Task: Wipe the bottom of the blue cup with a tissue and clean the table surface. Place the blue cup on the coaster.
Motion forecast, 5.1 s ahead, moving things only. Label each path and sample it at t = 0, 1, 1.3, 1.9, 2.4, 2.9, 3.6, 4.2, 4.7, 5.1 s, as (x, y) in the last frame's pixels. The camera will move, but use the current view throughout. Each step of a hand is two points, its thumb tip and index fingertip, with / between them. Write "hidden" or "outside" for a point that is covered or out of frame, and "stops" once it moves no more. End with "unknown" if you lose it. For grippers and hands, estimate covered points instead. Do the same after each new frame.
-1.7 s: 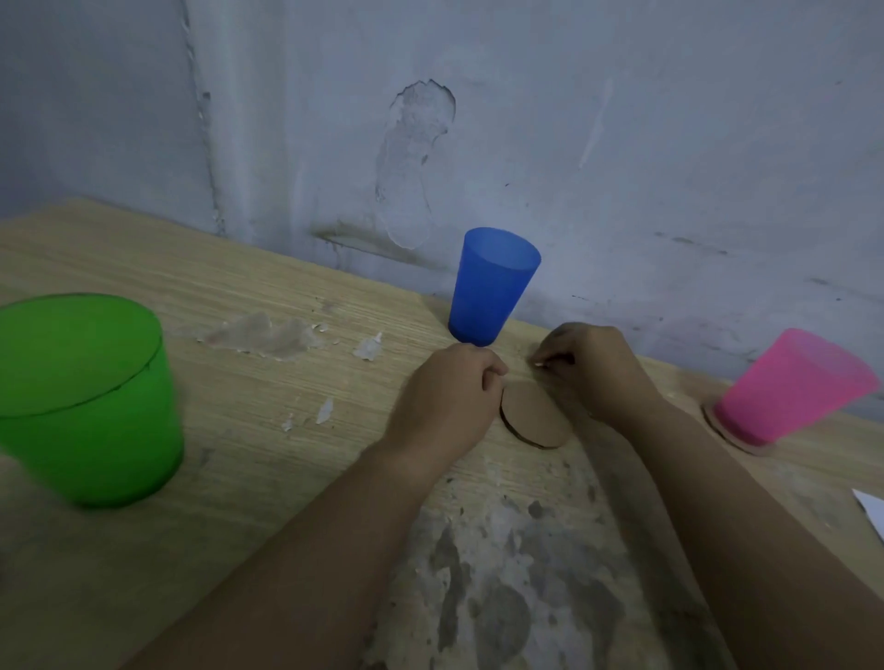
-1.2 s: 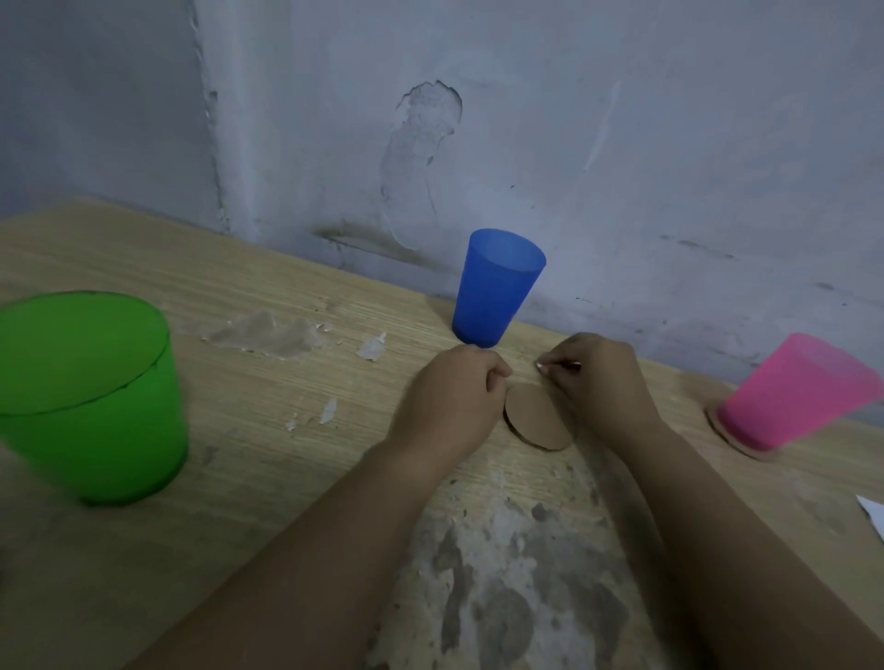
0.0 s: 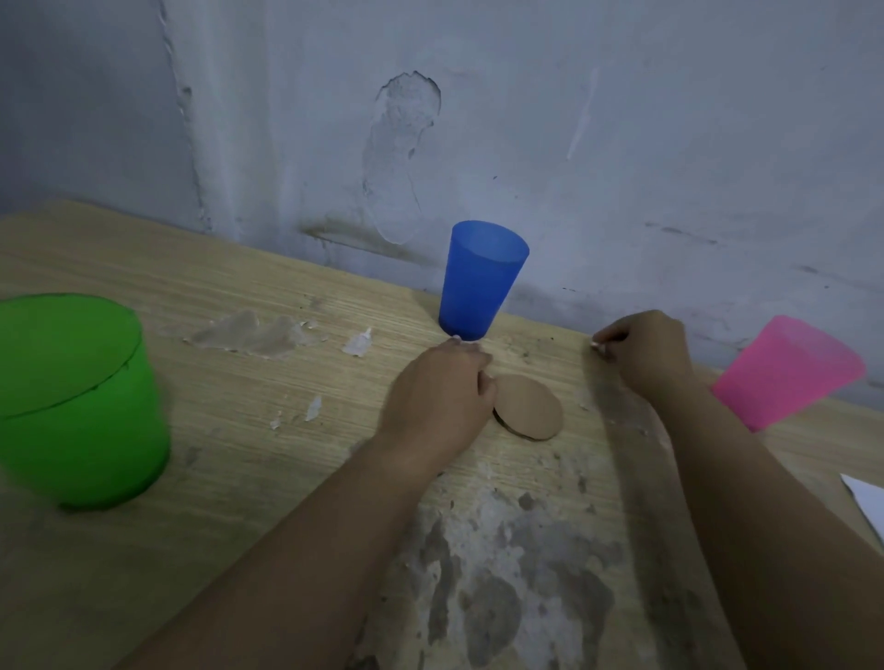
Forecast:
small crumpled tissue wad: (595, 344) (616, 362) (869, 489) hidden hidden hidden hidden hidden hidden hidden
left hand: (479, 365)/(483, 360) (521, 362)/(549, 345) (809, 503)/(849, 476) unknown
right hand: (611, 344)/(601, 339) (615, 367)/(617, 365) (882, 506)/(861, 477) unknown

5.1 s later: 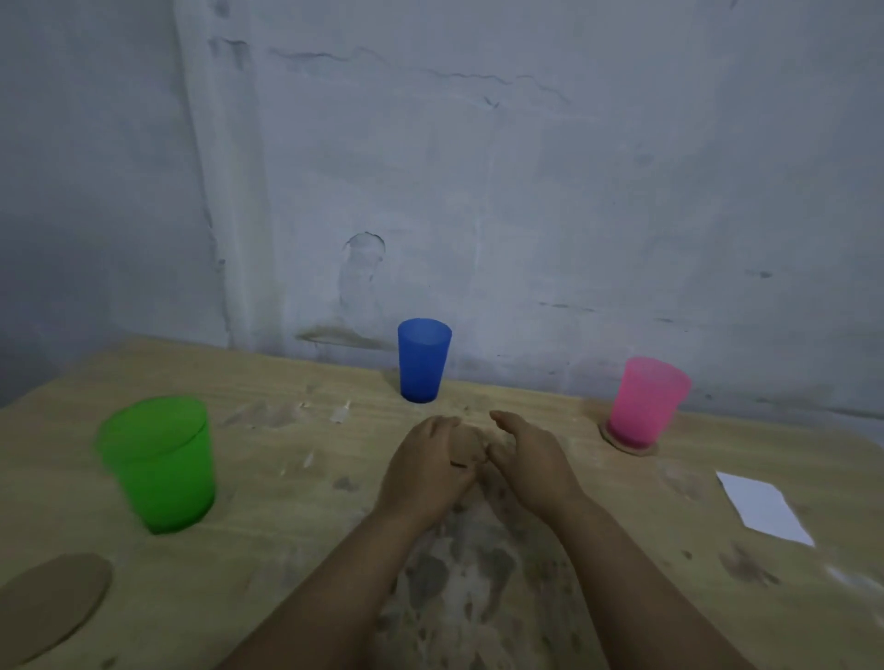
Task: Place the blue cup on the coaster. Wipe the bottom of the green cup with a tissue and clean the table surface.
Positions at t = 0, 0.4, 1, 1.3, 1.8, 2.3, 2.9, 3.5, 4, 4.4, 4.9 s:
blue plastic cup: (423, 361) (423, 361) (436, 359) (516, 366) (562, 380) (511, 380) (506, 384) stops
round cardboard coaster: (467, 445) (461, 440) (460, 440) (481, 428) (496, 419) (497, 427) stops
white folded tissue sheet: (764, 507) (764, 507) (764, 507) (764, 507) (764, 507) (764, 507) (764, 507) (764, 507) (760, 494) (681, 461) (367, 475)
left hand: (478, 453)/(460, 415) (481, 446)/(453, 413) (480, 445)/(454, 411) (502, 442)/(463, 388) (515, 438)/(473, 375) (489, 426)/(468, 389) (488, 436)/(474, 402) (739, 508)/(743, 482) (781, 514)/(770, 490) (661, 456)/(665, 438) (328, 507)/(333, 503)
right hand: (486, 437)/(490, 407) (436, 384)/(466, 351) (425, 372)/(450, 349) (501, 376)/(530, 357) (547, 389)/(575, 373) (498, 394)/(525, 371) (518, 425)/(543, 384) (774, 521)/(763, 496) (773, 493)/(766, 499) (685, 454)/(671, 441) (374, 456)/(373, 463)

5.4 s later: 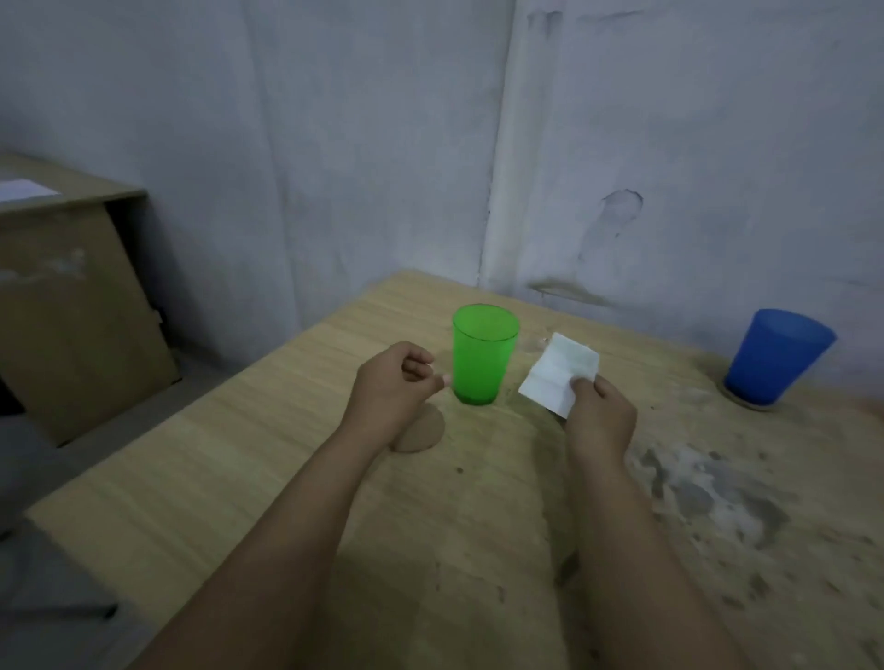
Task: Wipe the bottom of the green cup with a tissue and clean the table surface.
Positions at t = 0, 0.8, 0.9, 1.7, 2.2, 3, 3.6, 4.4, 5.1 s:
white folded tissue sheet: (558, 374) (529, 361) (526, 363) (520, 367) (520, 369) (505, 374) (516, 370) (497, 368) (502, 383)
green plastic cup: (482, 354) (477, 330) (478, 329) (481, 325) (479, 325) (468, 317) (429, 328) stops
left hand: (448, 379)/(434, 364) (499, 349)/(469, 321) (501, 346)/(471, 322) (503, 347)/(469, 315) (504, 347)/(471, 314) (490, 341)/(448, 309) (438, 352)/(407, 315) (472, 364)/(475, 355) (480, 362)/(487, 363)
right hand: (579, 380)/(565, 375) (541, 378)/(526, 353) (527, 378)/(510, 356) (510, 379)/(493, 363) (510, 379)/(496, 364) (513, 385)/(497, 367) (529, 385)/(516, 384) (507, 380)/(497, 363) (511, 383)/(499, 371)

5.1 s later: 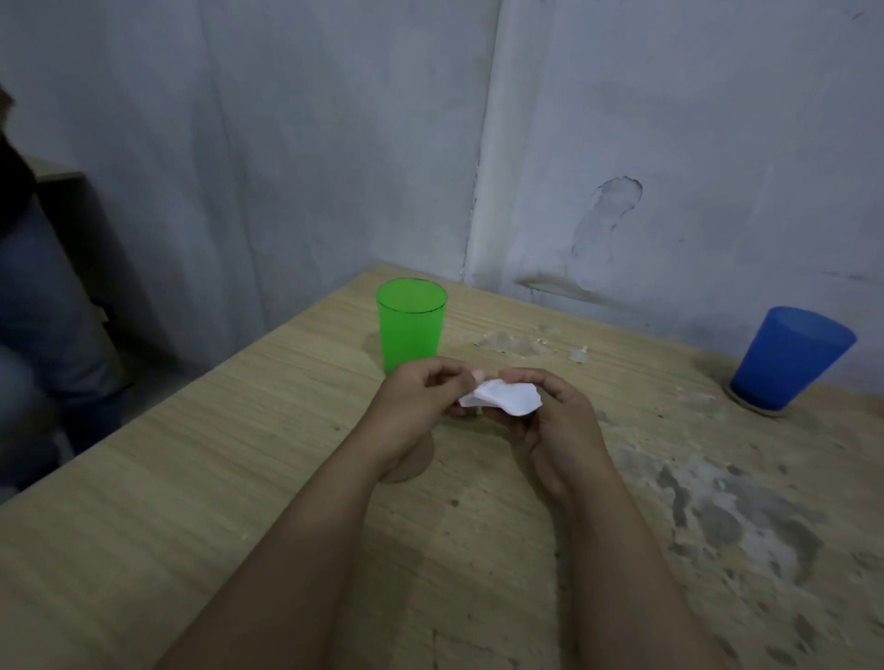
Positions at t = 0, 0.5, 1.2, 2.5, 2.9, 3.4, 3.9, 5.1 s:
white folded tissue sheet: (503, 397) (479, 394) (497, 384) (471, 398) (468, 394) (437, 388) (471, 410) (479, 395)
left hand: (476, 372)/(484, 373) (446, 377)/(449, 367) (456, 389)/(464, 379) (509, 554)/(493, 497) (504, 552)/(480, 495) (503, 539)/(486, 491) (510, 526)/(492, 436) (511, 523)/(489, 434)
right hand: (511, 395)/(498, 383) (515, 397)/(495, 377) (516, 387)/(502, 372) (487, 423)/(457, 394) (488, 409)/(458, 385) (449, 403)/(421, 387) (500, 426)/(459, 413) (492, 411)/(463, 395)

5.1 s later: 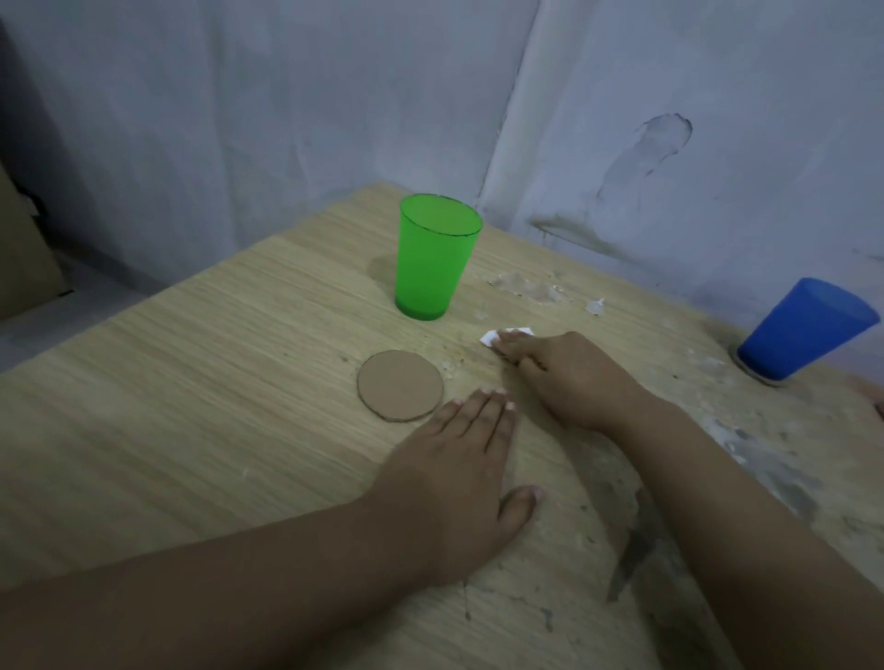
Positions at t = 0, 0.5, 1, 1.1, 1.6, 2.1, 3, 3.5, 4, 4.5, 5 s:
white folded tissue sheet: (501, 337) (515, 355) (469, 343) (466, 337) (532, 346) (516, 364) (526, 344) (506, 350) (524, 360) (474, 326) (515, 344)
right hand: (515, 355)/(481, 335) (533, 381)/(497, 352) (492, 363)/(450, 345) (494, 358)/(454, 337) (540, 358)/(511, 343) (520, 388)/(494, 353) (541, 380)/(513, 342) (521, 382)/(491, 347) (538, 403)/(505, 359) (493, 360)/(461, 323) (521, 356)/(496, 342)

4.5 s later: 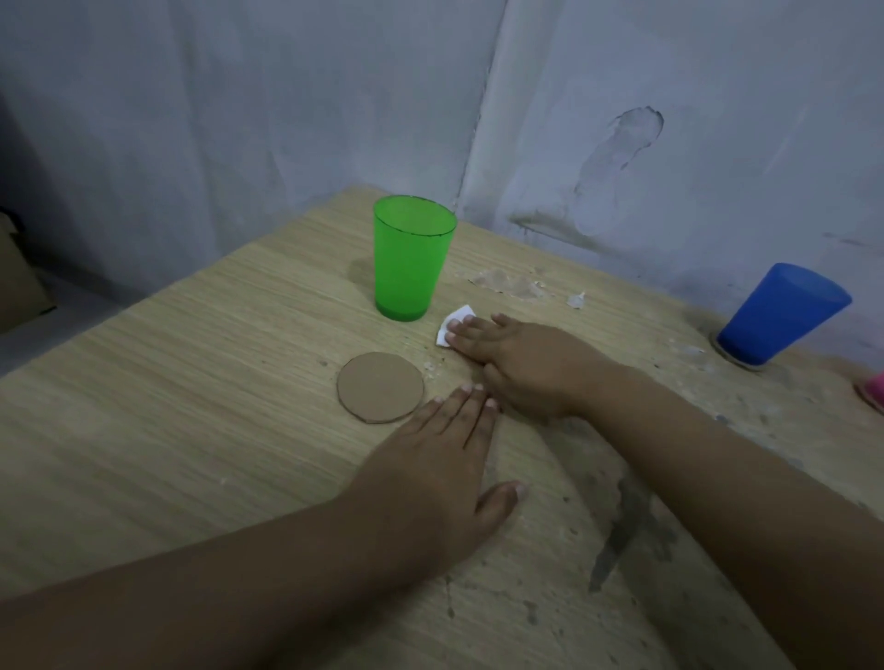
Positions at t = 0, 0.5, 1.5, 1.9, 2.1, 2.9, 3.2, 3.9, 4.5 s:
white folded tissue sheet: (454, 326) (496, 342) (512, 361) (515, 356) (515, 362) (483, 378) (491, 373) (520, 356) (496, 386)
left hand: (528, 474)/(499, 380) (523, 474)/(500, 381) (522, 469)/(501, 381) (480, 376)/(483, 332) (471, 368)/(483, 324) (478, 352)/(486, 352) (479, 365)/(485, 350) (524, 445)/(515, 323) (516, 462)/(519, 390)
right hand: (475, 359)/(442, 324) (502, 354)/(478, 341) (512, 390)/(491, 387) (534, 362)/(529, 346) (536, 364)/(532, 348) (508, 373)/(485, 377) (502, 379)/(501, 357) (523, 358)/(523, 341) (509, 391)/(492, 378)

